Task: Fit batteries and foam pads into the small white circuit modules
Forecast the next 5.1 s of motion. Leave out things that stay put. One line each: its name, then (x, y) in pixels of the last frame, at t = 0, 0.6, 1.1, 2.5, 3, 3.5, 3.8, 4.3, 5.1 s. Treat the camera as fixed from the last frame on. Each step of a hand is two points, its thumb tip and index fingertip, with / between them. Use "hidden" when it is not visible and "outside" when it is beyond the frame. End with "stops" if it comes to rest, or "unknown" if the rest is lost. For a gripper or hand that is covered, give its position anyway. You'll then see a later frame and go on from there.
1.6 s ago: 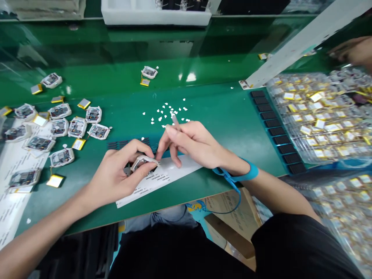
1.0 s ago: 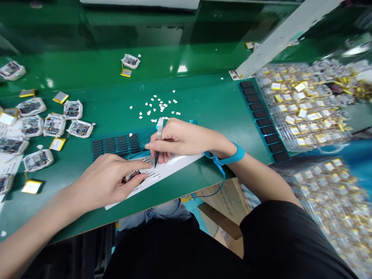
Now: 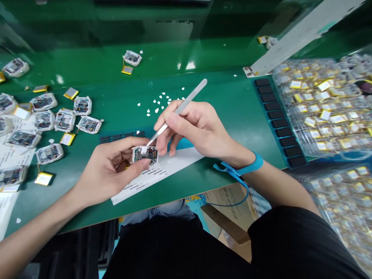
metal tweezers: (177, 112) (170, 119) (170, 120) (176, 132) (179, 135) (183, 140) (187, 159) (170, 177) (168, 174)
white circuit module with battery: (145, 155) (145, 156) (145, 157) (152, 165) (156, 165) (118, 123) (124, 121) (115, 129) (120, 131)
small black foam strip: hidden hidden hidden hidden hidden (137, 112) (134, 119) (125, 140) (127, 142)
left hand: (150, 161)/(156, 148) (152, 162)/(155, 151) (152, 163)/(156, 151) (147, 163)/(155, 159) (151, 165)/(150, 164) (118, 129)/(132, 121) (123, 124)/(128, 127) (123, 132)/(114, 139) (129, 135)/(122, 136)
right hand: (161, 114)/(157, 134) (153, 127)/(155, 140) (153, 129)/(155, 141) (160, 144)/(161, 147) (162, 150)/(167, 151) (164, 132)/(147, 127) (162, 146)/(145, 139) (145, 159)/(136, 150) (147, 162)/(135, 155)

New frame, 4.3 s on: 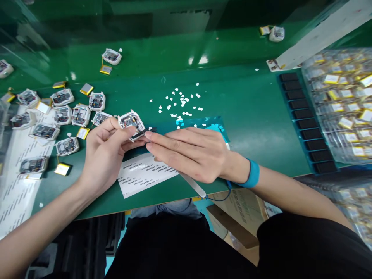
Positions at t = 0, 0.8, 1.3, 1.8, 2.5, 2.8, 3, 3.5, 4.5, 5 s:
metal tweezers: (183, 175) (181, 172) (190, 151) (195, 161) (194, 170) (192, 176) (191, 165) (176, 153) (173, 137) (175, 135)
white circuit module with battery: (131, 125) (136, 126) (137, 124) (108, 87) (72, 71) (52, 62) (37, 55) stops
white circuit module with battery: (112, 57) (112, 57) (112, 57) (112, 57) (112, 57) (97, 59) (128, 99) (155, 148) (147, 145) (146, 145)
left hand: (136, 127)/(128, 134) (143, 131)/(136, 132) (144, 128)/(138, 116) (115, 88)/(98, 70) (90, 53)/(87, 60) (102, 62)/(91, 58) (123, 89)/(122, 86) (158, 137)/(147, 137) (154, 141)/(155, 137) (153, 140)/(154, 135)
right hand: (158, 155)/(149, 147) (159, 159)/(148, 151) (166, 150)/(150, 140) (165, 154)/(157, 142) (164, 159)/(159, 147) (162, 158)/(161, 150) (180, 139)/(165, 143) (165, 142)/(167, 143) (164, 145)/(161, 137) (170, 133)/(158, 133)

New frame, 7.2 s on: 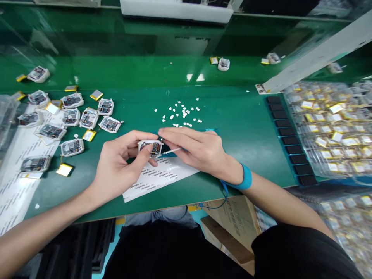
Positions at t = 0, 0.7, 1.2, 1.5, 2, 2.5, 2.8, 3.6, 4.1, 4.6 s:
metal tweezers: (172, 151) (170, 166) (171, 167) (174, 168) (170, 166) (174, 159) (171, 162) (176, 173) (172, 169) (170, 168)
white circuit module with battery: (151, 148) (150, 151) (150, 149) (156, 149) (155, 148) (154, 148) (154, 149) (156, 153) stops
left hand: (156, 146)/(159, 140) (156, 146)/(159, 139) (155, 145)/(159, 139) (160, 149)/(161, 134) (164, 148)/(163, 138) (161, 146)/(155, 141) (162, 149)/(156, 145) (161, 154)/(157, 149) (159, 155)/(157, 152) (162, 156)/(159, 153)
right hand: (172, 140)/(161, 134) (175, 146)/(163, 144) (180, 147)/(164, 145) (176, 150)/(161, 145) (180, 147)/(159, 140) (166, 144)/(162, 141) (178, 145)/(161, 145) (174, 154)/(164, 147) (177, 148)/(164, 149) (177, 149)/(168, 150)

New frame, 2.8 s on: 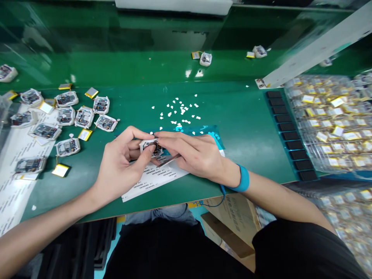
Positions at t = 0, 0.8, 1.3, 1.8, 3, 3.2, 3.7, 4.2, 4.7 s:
metal tweezers: (169, 160) (174, 172) (170, 168) (168, 166) (208, 138) (208, 138) (190, 134) (187, 134) (215, 118)
white circuit module with battery: (151, 148) (153, 152) (153, 154) (153, 154) (151, 155) (159, 180) (159, 179) (155, 176) (157, 153)
left hand: (159, 147)/(153, 143) (158, 152)/(154, 148) (156, 154)/(154, 150) (160, 154)/(156, 151) (156, 153)/(158, 147) (170, 181)/(176, 180) (165, 182)/(176, 178) (161, 178)/(171, 174) (163, 156)/(166, 142)
right hand: (176, 143)/(159, 143) (172, 152)/(161, 145) (174, 146)/(162, 147) (174, 147)/(165, 148) (189, 131)/(179, 149) (189, 129)/(182, 152) (171, 127)/(174, 154) (174, 128)/(173, 150) (202, 109)/(194, 124)

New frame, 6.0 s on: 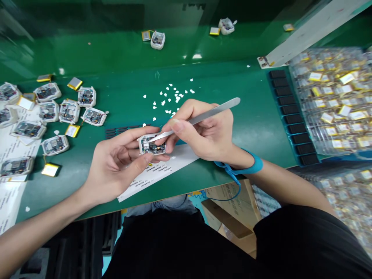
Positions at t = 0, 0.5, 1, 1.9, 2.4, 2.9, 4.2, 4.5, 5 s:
metal tweezers: (195, 120) (195, 135) (194, 111) (185, 110) (190, 127) (172, 120) (188, 109) (179, 141) (184, 156)
white circuit module with battery: (153, 145) (149, 149) (114, 119) (144, 138) (113, 110) (130, 121) (128, 121) (110, 107) (117, 119)
small black foam strip: hidden hidden hidden hidden hidden hidden (146, 96) (133, 113) (133, 128)
left hand: (159, 155)/(164, 132) (150, 148)/(159, 136) (115, 113)/(119, 109) (146, 136)/(152, 137) (113, 114)/(119, 115) (127, 120)/(129, 118) (133, 122)/(139, 120) (117, 116)/(106, 119) (121, 115)/(113, 129)
right hand: (170, 124)/(172, 136) (166, 143)/(159, 146) (172, 112)/(163, 116) (165, 115)/(154, 112) (169, 125)/(155, 117) (158, 125)/(152, 124) (172, 110)/(157, 105) (162, 136)/(145, 131) (160, 148)/(144, 145)

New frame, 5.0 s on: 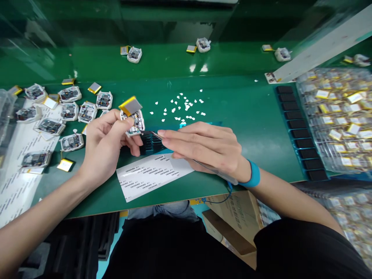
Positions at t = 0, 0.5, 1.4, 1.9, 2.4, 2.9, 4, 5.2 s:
metal tweezers: (195, 160) (194, 168) (194, 173) (207, 159) (202, 163) (188, 167) (183, 146) (172, 162)
white circuit module with battery: (134, 122) (144, 137) (148, 140) (145, 128) (135, 115) hidden (77, 36) (77, 36)
white circuit module with battery: (134, 55) (134, 55) (134, 55) (134, 55) (134, 55) (134, 55) (165, 136) (159, 147)
left hand: (138, 119)/(130, 131) (149, 135)/(139, 145) (148, 140)/(138, 150) (148, 129)/(149, 136) (148, 118)/(137, 119) (91, 47)/(88, 44) (165, 133)/(160, 124) (159, 143)/(171, 132)
right hand: (171, 151)/(158, 148) (166, 160)/(158, 154) (166, 162)/(159, 157) (177, 157)/(162, 146) (174, 157)/(165, 146) (166, 163)/(161, 152) (167, 152)/(167, 130) (166, 148)/(168, 144)

